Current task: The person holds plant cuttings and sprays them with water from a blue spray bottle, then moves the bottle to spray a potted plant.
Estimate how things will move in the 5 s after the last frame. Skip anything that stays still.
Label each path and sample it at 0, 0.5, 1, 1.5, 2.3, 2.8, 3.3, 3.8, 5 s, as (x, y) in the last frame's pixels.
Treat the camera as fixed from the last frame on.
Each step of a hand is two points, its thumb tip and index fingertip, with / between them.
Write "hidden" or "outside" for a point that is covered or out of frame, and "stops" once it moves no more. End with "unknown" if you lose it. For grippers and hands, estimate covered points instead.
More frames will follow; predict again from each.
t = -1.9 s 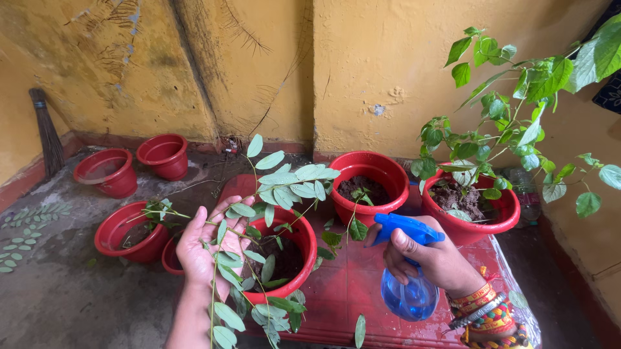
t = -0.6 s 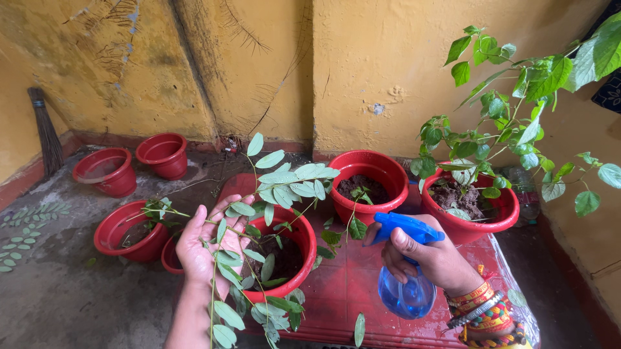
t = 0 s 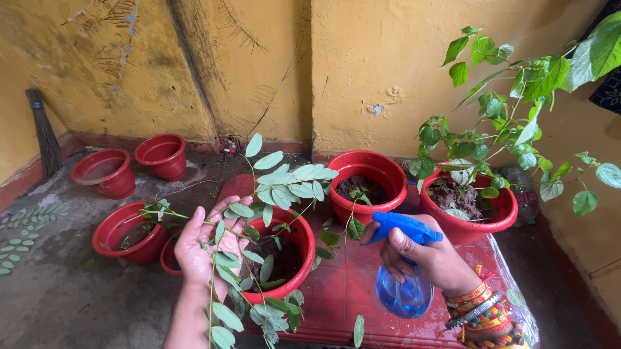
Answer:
right hand: (393, 228)/(372, 246) (392, 229)/(374, 244) (395, 221)/(373, 234) (398, 220)/(374, 234) (401, 217)/(374, 227) (399, 218)/(375, 232) (400, 218)/(375, 230) (400, 222)/(375, 236) (396, 223)/(370, 238)

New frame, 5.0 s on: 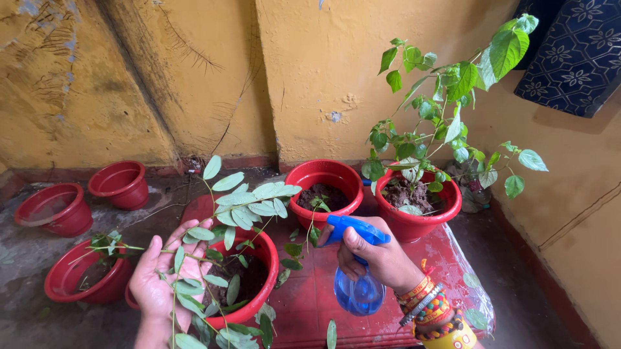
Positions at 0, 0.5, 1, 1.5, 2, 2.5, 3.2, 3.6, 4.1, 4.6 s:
blue spray bottle: (357, 268) (360, 271) (370, 274) (373, 276) (371, 277) (368, 278) (352, 279) (331, 286) stops
right hand: (346, 229)/(327, 246) (351, 230)/(330, 247) (358, 234)/(338, 252) (356, 237)/(338, 257) (355, 238)/(335, 257) (351, 240)/(334, 260) (328, 244)/(311, 262) (295, 250)/(297, 270) (287, 253)/(297, 274) (294, 250)/(298, 271)

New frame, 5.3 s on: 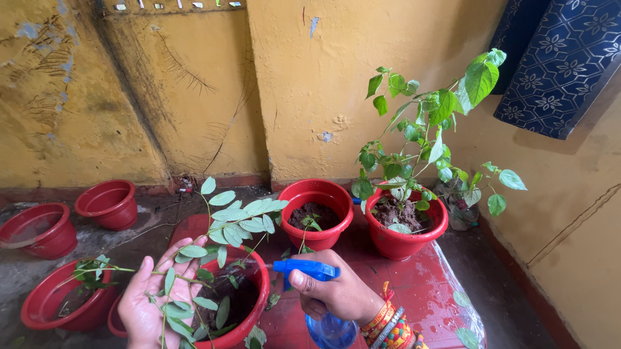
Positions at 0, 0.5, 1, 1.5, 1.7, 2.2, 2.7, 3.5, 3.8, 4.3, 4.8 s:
blue spray bottle: (324, 304) (325, 303) (327, 309) (315, 323) (311, 324) (312, 320) (312, 322) (317, 323) (323, 323) (327, 318) (333, 315)
leafy stem with oval leaves: (193, 260) (192, 260) (186, 280) (199, 285) (201, 288) (211, 298) (216, 303) (225, 285) stops
left hand: (146, 257)/(190, 241) (148, 256)/(191, 239) (146, 254)/(185, 232) (157, 241)/(184, 227) (156, 241)/(183, 229) (172, 239)/(169, 246) (217, 275)/(209, 261) (194, 274)/(214, 253) (174, 279)/(206, 252) (163, 287)/(195, 250) (151, 294)/(194, 253)
right hand: (291, 273)/(285, 291) (295, 271)/(285, 286) (294, 279)/(291, 296) (277, 299)/(279, 315) (271, 300)/(273, 316) (274, 296)/(270, 310) (269, 297)/(269, 313) (267, 300)/(270, 311) (272, 300)/(281, 311) (280, 292)/(284, 308) (291, 289)/(288, 302)

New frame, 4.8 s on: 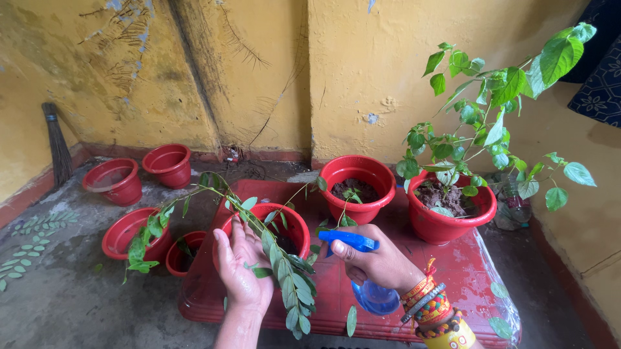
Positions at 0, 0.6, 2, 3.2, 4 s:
blue spray bottle: (369, 274) (380, 273) (391, 274) (401, 277) (406, 279)
right hand: (333, 244)/(326, 258) (346, 243)/(339, 257) (357, 244)/(354, 259) (366, 248)/(362, 263) (371, 251)/(368, 266)

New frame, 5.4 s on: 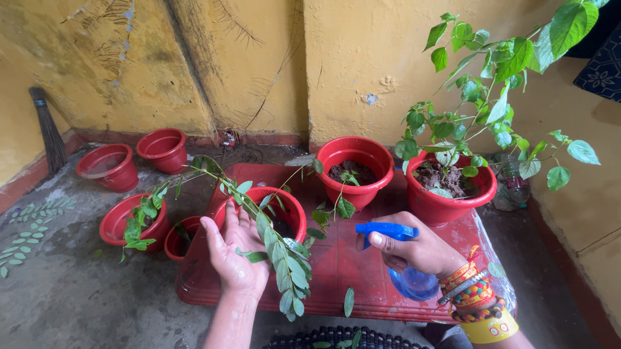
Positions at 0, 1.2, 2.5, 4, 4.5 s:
blue spray bottle: (407, 263) (409, 263) (386, 272) (405, 265) (414, 262)
leafy stem with oval leaves: (264, 225) (264, 225) (277, 233) (290, 209) (293, 213)
left hand: (199, 218)/(235, 191) (198, 216)/(236, 188) (301, 247)/(255, 217) (275, 197)/(293, 191) (264, 194)/(299, 194)
right hand: (371, 237)/(364, 250) (370, 243)/(366, 251) (346, 249)/(343, 256) (361, 237)/(359, 237) (372, 232)/(370, 234)

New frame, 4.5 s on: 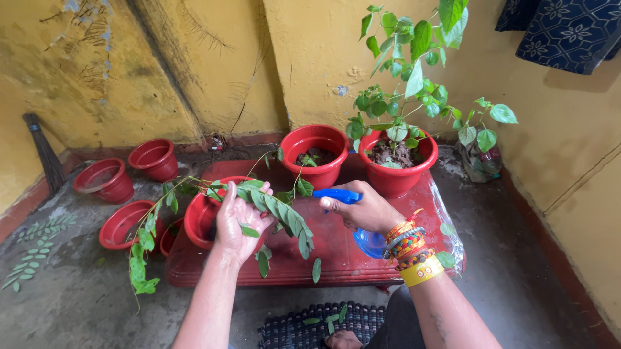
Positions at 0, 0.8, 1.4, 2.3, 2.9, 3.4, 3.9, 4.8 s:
blue spray bottle: (362, 225) (371, 226) (381, 226) (392, 228) (396, 228) (400, 227) (401, 228) (407, 229)
left hand: (227, 182)/(263, 180) (220, 186)/(256, 180) (218, 183)/(258, 178) (215, 182)/(257, 177) stops
right hand: (322, 203)/(325, 207) (330, 203)/(330, 205) (341, 207)/(340, 205) (347, 213)/(356, 216) (350, 215)/(359, 216) (355, 216)/(355, 208) (354, 218)/(361, 214) (361, 220)/(368, 217)

